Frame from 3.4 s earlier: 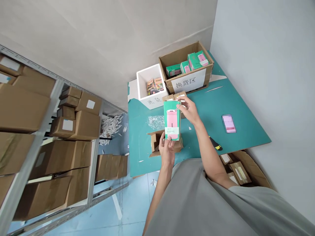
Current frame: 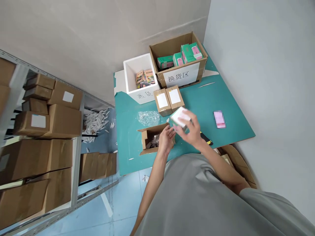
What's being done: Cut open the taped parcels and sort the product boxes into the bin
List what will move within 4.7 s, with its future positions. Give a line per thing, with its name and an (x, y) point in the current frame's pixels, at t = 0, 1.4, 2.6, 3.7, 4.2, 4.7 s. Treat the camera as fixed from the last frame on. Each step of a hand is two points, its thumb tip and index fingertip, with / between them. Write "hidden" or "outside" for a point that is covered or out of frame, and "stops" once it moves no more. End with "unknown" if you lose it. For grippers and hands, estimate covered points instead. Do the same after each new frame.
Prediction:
green and pink product box: (180, 118) (183, 97) (168, 60) stops
left hand: (171, 127)/(170, 123) (182, 98)/(176, 103) (150, 136)/(151, 137) (146, 146)/(145, 136) (163, 146)/(156, 134) (164, 141)/(161, 135)
right hand: (177, 127)/(176, 120) (184, 79)/(184, 80) (177, 132)/(178, 134) (176, 137)/(172, 128) (162, 143)/(161, 132) (162, 146)/(162, 141)

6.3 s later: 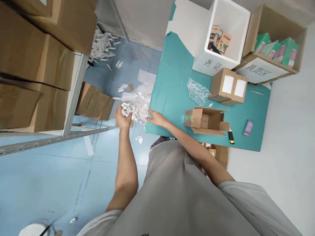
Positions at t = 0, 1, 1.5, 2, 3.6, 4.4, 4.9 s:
opened cardboard shipping box: (207, 121) (207, 121) (207, 121) (201, 112) (187, 107) (190, 109) (192, 117)
clear bubble wrap bag: (198, 91) (184, 87) hidden hidden hidden hidden hidden
left hand: (133, 113)/(122, 103) (179, 95)/(178, 92) unknown
right hand: (146, 118)/(146, 111) (228, 124)/(223, 121) (223, 126)/(219, 129) (213, 126)/(210, 123) (194, 125)/(196, 117) (196, 125)/(196, 121) (199, 123)/(198, 122)

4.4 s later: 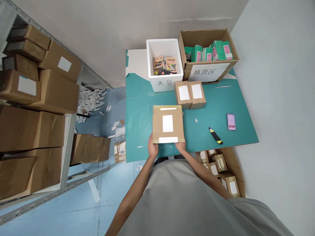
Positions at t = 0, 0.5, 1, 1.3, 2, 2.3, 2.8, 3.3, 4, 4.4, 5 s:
opened cardboard shipping box: (168, 125) (173, 131) (173, 136) (175, 148) (195, 195) (197, 225) outside outside stops
left hand: (157, 140)/(155, 133) (162, 152)/(163, 143) (167, 156)/(169, 150) (163, 151)/(158, 149) (195, 200)/(195, 191) outside/(206, 234) outside outside outside outside (196, 192)/(203, 183)

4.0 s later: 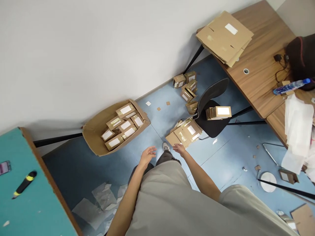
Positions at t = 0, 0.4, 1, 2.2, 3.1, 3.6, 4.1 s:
taped cardboard parcel with white label: outside outside outside outside (14, 208) (72, 221) (75, 215)
left hand: (155, 157)/(155, 148) (143, 163)/(142, 153) (89, 196)/(84, 187) outside outside outside outside
right hand: (173, 144)/(174, 145) (159, 143)/(161, 143) (109, 167)/(112, 164) outside outside (39, 235)/outside outside/(38, 231)

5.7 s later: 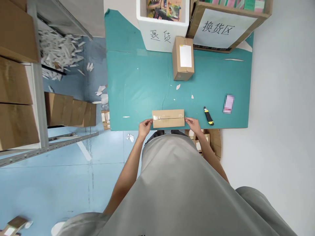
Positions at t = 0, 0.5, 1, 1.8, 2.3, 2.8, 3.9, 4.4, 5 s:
taped cardboard parcel with white label: (168, 119) (169, 113) (168, 114) (170, 115) (178, 112) (184, 113) (149, 114) (162, 113) (169, 104)
left hand: (153, 122)/(153, 120) (157, 121)/(156, 119) (154, 123)/(155, 121) (154, 117)/(154, 115) (169, 119)/(171, 113) (189, 129)/(192, 117) (140, 117)/(141, 119) (148, 114)/(146, 115) (155, 114)/(153, 109)
right hand: (184, 119)/(182, 118) (181, 118)/(180, 117) (182, 120)/(180, 120) (183, 113)/(183, 113) (194, 112)/(193, 112) unknown

